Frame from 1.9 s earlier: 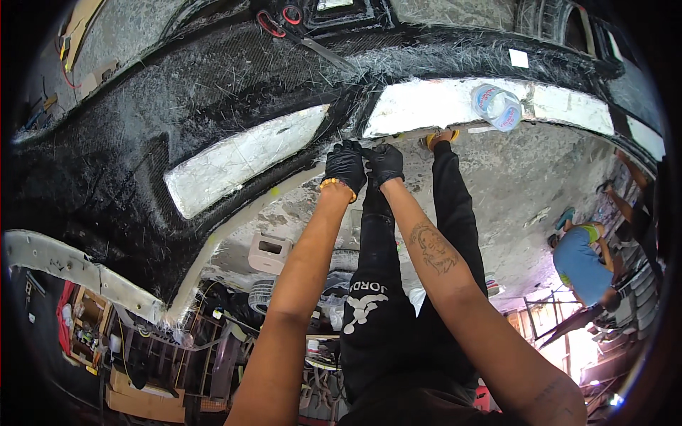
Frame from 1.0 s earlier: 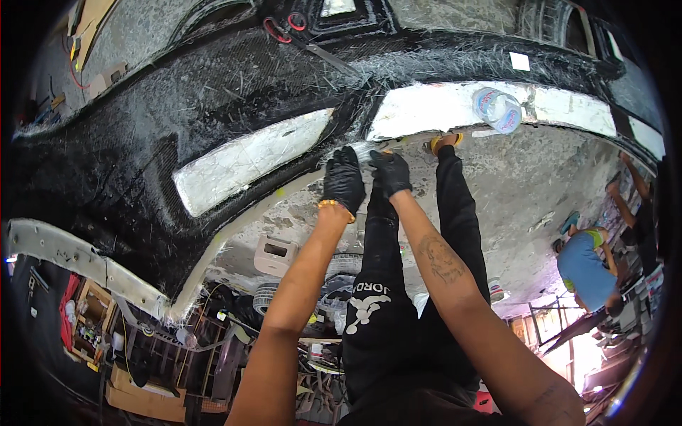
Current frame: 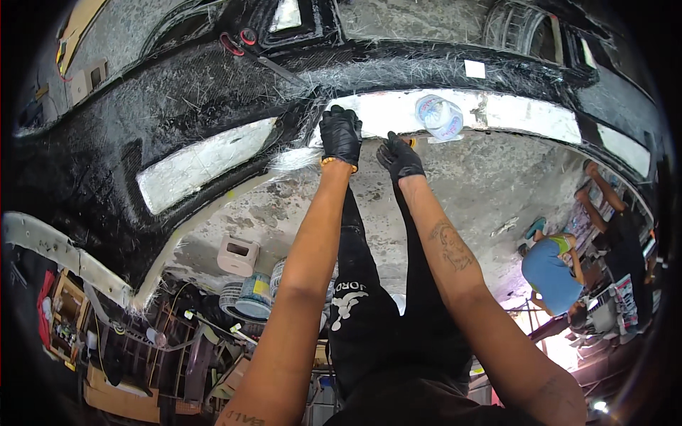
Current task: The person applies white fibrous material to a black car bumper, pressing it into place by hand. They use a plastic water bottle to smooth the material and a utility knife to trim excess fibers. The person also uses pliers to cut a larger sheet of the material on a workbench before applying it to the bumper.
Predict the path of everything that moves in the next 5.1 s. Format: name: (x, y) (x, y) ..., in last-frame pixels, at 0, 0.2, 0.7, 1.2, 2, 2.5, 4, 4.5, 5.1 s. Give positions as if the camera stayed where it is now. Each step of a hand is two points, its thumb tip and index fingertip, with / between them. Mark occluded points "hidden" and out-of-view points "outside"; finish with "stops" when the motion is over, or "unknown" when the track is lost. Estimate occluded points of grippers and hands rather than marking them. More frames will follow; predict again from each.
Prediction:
short white fiberglass strip: (369, 115) (369, 130) (345, 163) (332, 157) (333, 154) (340, 148) (330, 152) (328, 150) (323, 151)
left hand: (357, 123)/(349, 119) (353, 139)/(340, 135) (332, 164)/(330, 176) (321, 157)/(309, 157) (337, 171)/(327, 148) (342, 172)/(334, 145) (330, 165)/(326, 151) (315, 170)/(312, 148) (315, 171)/(310, 153)
right hand: (390, 137)/(387, 134) (399, 147)/(397, 142) (369, 168)/(370, 168) (350, 160)/(353, 159) (345, 157)/(347, 158) (343, 153)/(345, 156) (346, 147)/(344, 151) (346, 144)/(345, 153) (327, 151)/(327, 157)

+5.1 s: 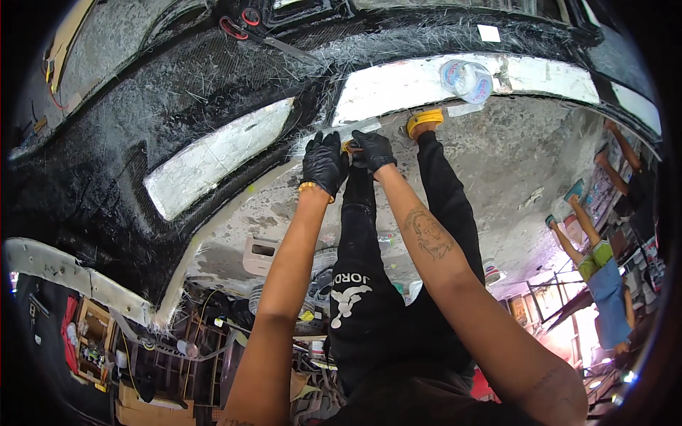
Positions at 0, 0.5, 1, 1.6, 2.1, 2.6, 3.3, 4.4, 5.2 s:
left hand: (343, 152)/(335, 134) (301, 144)/(300, 141) outside outside outside (323, 258)/(317, 249) (300, 239)/(295, 224) unknown
right hand: (353, 130)/(353, 137) (447, 156)/(443, 158) (510, 175)/(504, 174) (498, 202)/(491, 201) (518, 197)/(513, 192) (549, 196)/(544, 193) (539, 232)/(543, 220) (575, 196)/(571, 192) (615, 172)/(606, 163)

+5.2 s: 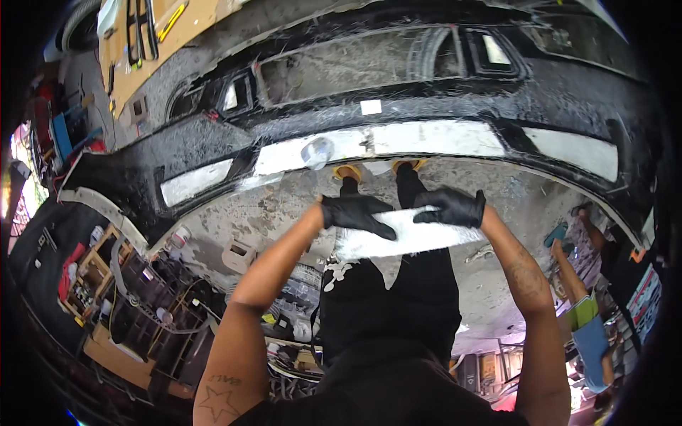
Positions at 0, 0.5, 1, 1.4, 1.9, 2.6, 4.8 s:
white fiberglass mat strip: (405, 234) (319, 263) (268, 211) (294, 190) (295, 182) (297, 177) (300, 174)
torn white fiberglass piece: hidden hidden (423, 155) (400, 137) stops
left hand: (391, 234)/(393, 219) (331, 253)/(339, 254) (263, 202)/(266, 199) (289, 192)/(290, 195) (295, 182)/(293, 183) (295, 174)/(297, 181) (297, 182)/(300, 169)
right hand: (419, 221)/(419, 213) (351, 244)/(353, 242) (410, 132)/(417, 127) (387, 143)/(387, 131) (315, 182)/(316, 184) (314, 173)/(318, 176) (314, 170)/(316, 173)

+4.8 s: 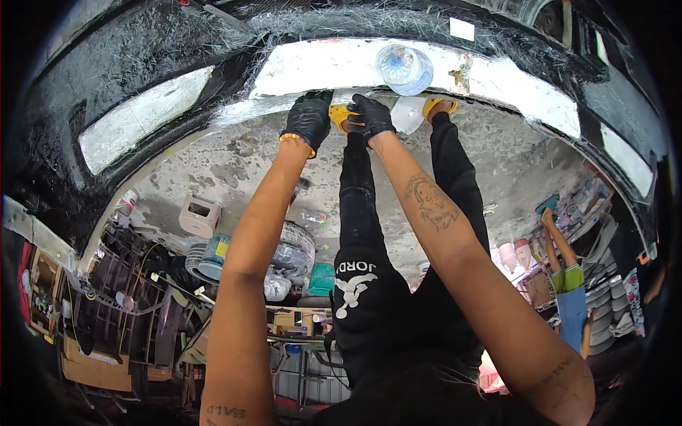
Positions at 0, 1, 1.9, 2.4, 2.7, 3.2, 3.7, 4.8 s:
torn white fiberglass piece: (514, 85) (514, 85) (514, 85) (514, 85) (504, 85) (522, 107) (450, 150) (384, 107)
left hand: (325, 110)/(332, 89) (316, 114)/(318, 91) (326, 112)/(329, 89) (351, 135)/(352, 121) (447, 121)/(449, 114) (441, 112)/(435, 99) (358, 119)/(355, 92) (357, 104)/(341, 106)
right hand: (355, 95)/(353, 100) (354, 126)/(360, 103) (360, 131)/(358, 102) (499, 133)/(515, 116) (509, 109)/(522, 83) (537, 124)/(537, 106) (469, 159)/(464, 132) (413, 103)/(411, 101)

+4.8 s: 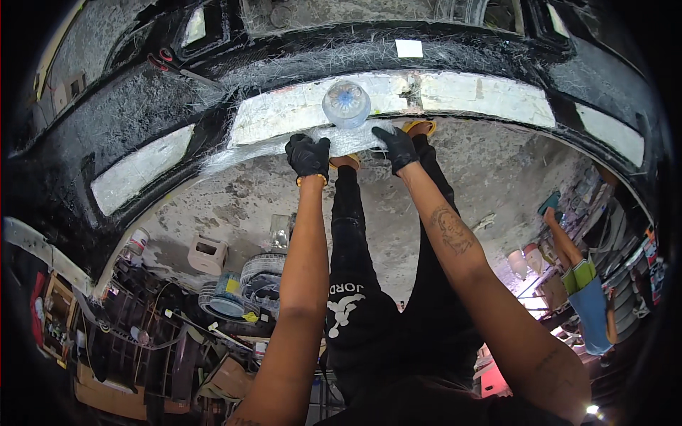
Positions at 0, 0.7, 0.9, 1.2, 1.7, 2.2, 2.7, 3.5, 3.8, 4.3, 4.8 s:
torn white fiberglass piece: (350, 140) (351, 137) (349, 135) (350, 135) (348, 132) (357, 129) (352, 125) (367, 127) (366, 123) (368, 122) (351, 128)
left hand: (324, 141)/(311, 145) (326, 134)/(311, 141) (323, 132)/(307, 140) (323, 130)/(307, 139) (326, 146)/(319, 134) (342, 144)/(352, 127) (333, 139)/(343, 125) (366, 142)/(362, 118) (368, 145)/(367, 121) (367, 140)/(370, 118) (340, 142)/(340, 125)
right hand: (375, 131)/(376, 129) (371, 131)/(381, 132) (368, 126)/(383, 127) (370, 125)/(377, 129) (370, 124)/(375, 128) (370, 124)/(379, 124) (368, 122)/(371, 127) (373, 150)/(370, 144) (369, 137)/(364, 130) (379, 134)/(373, 130) (371, 130)/(362, 127)

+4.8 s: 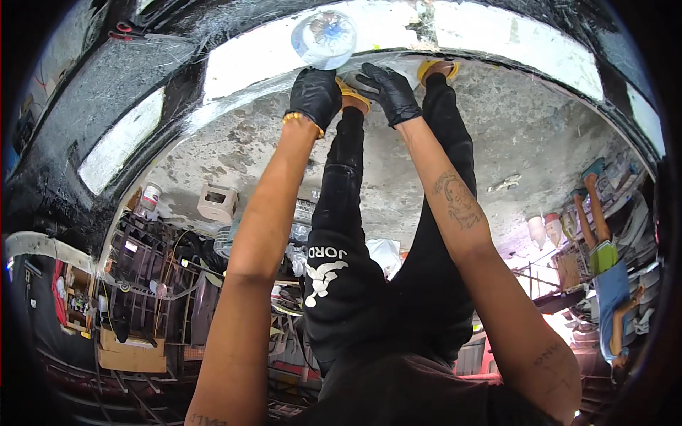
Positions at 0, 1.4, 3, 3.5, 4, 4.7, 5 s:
left hand: (332, 83)/(332, 64) (332, 94)/(335, 68) (326, 274)/(330, 267) (259, 273)/(265, 267) (225, 273)/(232, 270) (84, 233)/(84, 232) (70, 212)/(69, 206)
right hand: (372, 68)/(361, 65) (370, 67)/(365, 66) (543, 76)/(529, 69) (305, 221)/(317, 202) (140, 171)/(154, 167) (81, 319)/(75, 320) (30, 238)/(27, 230)

